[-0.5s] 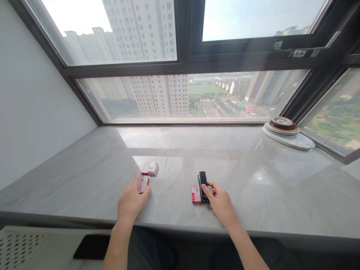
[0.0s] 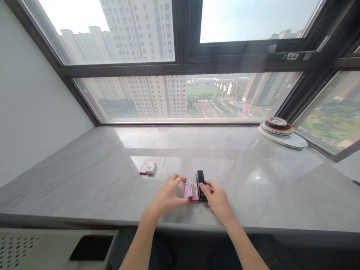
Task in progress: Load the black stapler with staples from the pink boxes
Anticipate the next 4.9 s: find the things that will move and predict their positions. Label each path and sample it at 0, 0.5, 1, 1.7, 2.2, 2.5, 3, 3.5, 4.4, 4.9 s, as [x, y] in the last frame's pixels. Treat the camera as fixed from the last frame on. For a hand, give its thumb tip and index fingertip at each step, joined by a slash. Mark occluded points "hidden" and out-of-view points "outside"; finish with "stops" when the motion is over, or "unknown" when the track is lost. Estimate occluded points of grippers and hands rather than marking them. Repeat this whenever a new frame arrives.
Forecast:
black stapler: [201, 186] [203, 187] [202, 187] [203, 187] [202, 188] [202, 189] [203, 188] [202, 187] [205, 185] [261, 173]
pink staple box: [187, 188] [195, 192] [195, 192] hidden hidden hidden hidden hidden hidden hidden
pink staple box: [143, 169] [143, 169] [142, 172] [195, 191] [196, 193] [195, 194] [195, 192] [194, 193] [200, 191] [259, 181]
small white box: [151, 168] [151, 168] [151, 168] [151, 168] [151, 168] [151, 168] [174, 171] [193, 178] [195, 175] [246, 166]
left hand: [187, 200]/[190, 184] [204, 210]/[201, 182] [143, 177]/[147, 166] [200, 202]/[200, 183] [205, 209]/[199, 186] [191, 192]/[187, 174] [174, 167]/[175, 168] [187, 175]/[189, 170] [198, 185]/[197, 181] [255, 174]/[252, 175]

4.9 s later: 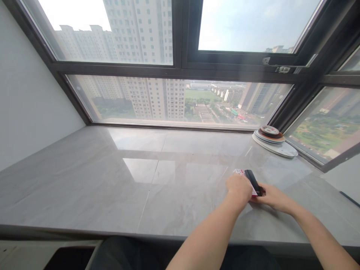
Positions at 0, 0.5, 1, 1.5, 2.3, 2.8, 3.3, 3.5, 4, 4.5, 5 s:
black stapler: [253, 182] [254, 177] [256, 183] [256, 183] [256, 183] [256, 183] [256, 183] [256, 183] [256, 183] [219, 183] [190, 185]
pink staple box: [251, 191] [248, 186] [250, 188] [250, 188] [250, 188] [250, 188] [250, 188] [250, 188] [250, 188] [212, 187] [176, 190]
small white box: [239, 174] [241, 175] [241, 175] [241, 175] [241, 175] [241, 175] [241, 175] [241, 175] [241, 175] [210, 175] [174, 178]
left hand: [247, 183]/[245, 183] [206, 182]/[208, 183] [183, 201]/[184, 183] [183, 200]/[183, 183] unknown
right hand: [250, 200]/[247, 191] [241, 192]/[237, 179] [195, 201]/[194, 184] [195, 201]/[195, 184] unknown

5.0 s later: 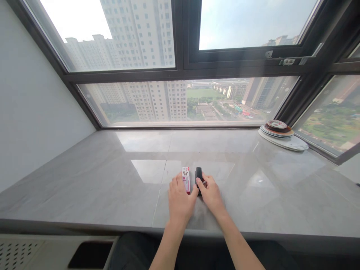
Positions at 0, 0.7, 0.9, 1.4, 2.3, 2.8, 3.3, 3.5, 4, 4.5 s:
black stapler: [199, 181] [209, 185] [208, 185] [208, 185] [195, 180] [207, 182] stops
pink staple box: hidden [182, 187] [182, 187] [186, 191] [193, 200] [195, 198] [201, 197] [200, 197] [193, 200] [200, 199]
pink staple box: [186, 185] [165, 173] [161, 180] [157, 190] stops
left hand: [191, 185]/[183, 173] [170, 171]/[164, 164] [164, 179]/[159, 171] [191, 185]/[188, 175] [196, 208]/[197, 189] [191, 206]/[194, 196] [192, 205]/[193, 195] [192, 205]/[193, 191] [191, 205]/[193, 190] [188, 200]/[188, 196]
right hand: [200, 179]/[198, 174] [209, 184]/[209, 176] [209, 184]/[209, 176] [209, 184]/[209, 176] [193, 178]/[193, 174] [222, 185]/[218, 190] [209, 194]/[213, 199] [205, 188]/[203, 187] [190, 184]/[190, 185] [209, 194]/[210, 199]

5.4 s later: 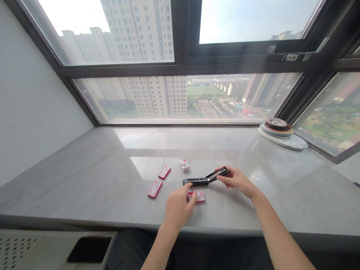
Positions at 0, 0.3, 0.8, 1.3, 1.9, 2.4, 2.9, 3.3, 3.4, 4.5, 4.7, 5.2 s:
black stapler: [206, 179] [196, 179] [195, 181] [195, 181] [209, 185] [191, 184] [154, 174] stops
pink staple box: [197, 197] [197, 197] [176, 196] [164, 187] hidden hidden hidden hidden hidden [145, 179] stops
pink staple box: [164, 172] [164, 172] [164, 172] [164, 172] [172, 172] [178, 171] hidden hidden hidden [143, 167] stops
pink staple box: [155, 188] [155, 188] [154, 187] [161, 184] hidden hidden hidden hidden hidden [138, 179] stops
small white box: [184, 165] [184, 165] [184, 165] [184, 165] [185, 165] [184, 172] [148, 167] stops
left hand: [194, 192]/[193, 184] [195, 193]/[194, 186] [179, 197]/[177, 195] [168, 187]/[166, 175] [188, 175]/[183, 161] [185, 184]/[186, 172] [148, 176]/[152, 168] [145, 175]/[150, 166] [144, 174]/[148, 166] [196, 196]/[193, 179] [196, 196]/[193, 178] unknown
right hand: [218, 178]/[216, 172] [197, 180]/[199, 177] [197, 182]/[196, 179] [197, 183]/[197, 180] [206, 181]/[205, 182] [191, 181]/[189, 176] [153, 173]/[156, 171] [161, 168]/[165, 164] [171, 170]/[174, 164] [203, 193]/[205, 177] stops

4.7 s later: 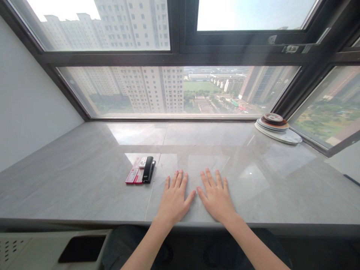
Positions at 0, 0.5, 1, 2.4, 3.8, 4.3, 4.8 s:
black stapler: [148, 170] [148, 170] [148, 170] [148, 170] [149, 169] [191, 172] [199, 169]
right hand: [199, 188]/[202, 172] [198, 189]/[199, 173] [197, 189]/[199, 172] [197, 189]/[200, 173] [144, 168]/[150, 155] [188, 171]/[185, 163] [224, 161]/[217, 160]

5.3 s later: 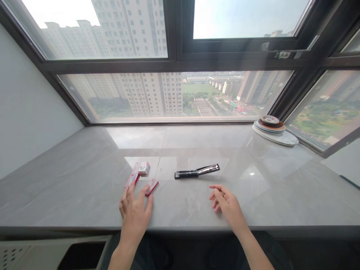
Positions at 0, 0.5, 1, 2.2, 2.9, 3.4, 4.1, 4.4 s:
black stapler: [197, 173] [197, 173] [197, 173] [197, 173] [197, 175] [197, 175] [189, 176] [183, 177]
pink staple box: [151, 187] [192, 192] [194, 191] [192, 192] [189, 191] stops
left hand: [150, 196]/[149, 187] [189, 197]/[191, 184] [187, 196]/[189, 181] [178, 183]/[179, 179] [182, 183]/[180, 178] stops
right hand: [214, 190]/[210, 189] [196, 188]/[200, 196] [199, 186]/[200, 188] [192, 196]/[190, 187] [185, 176]/[182, 178] [186, 180]/[186, 180] [192, 172]/[197, 169] [184, 180]/[184, 177]

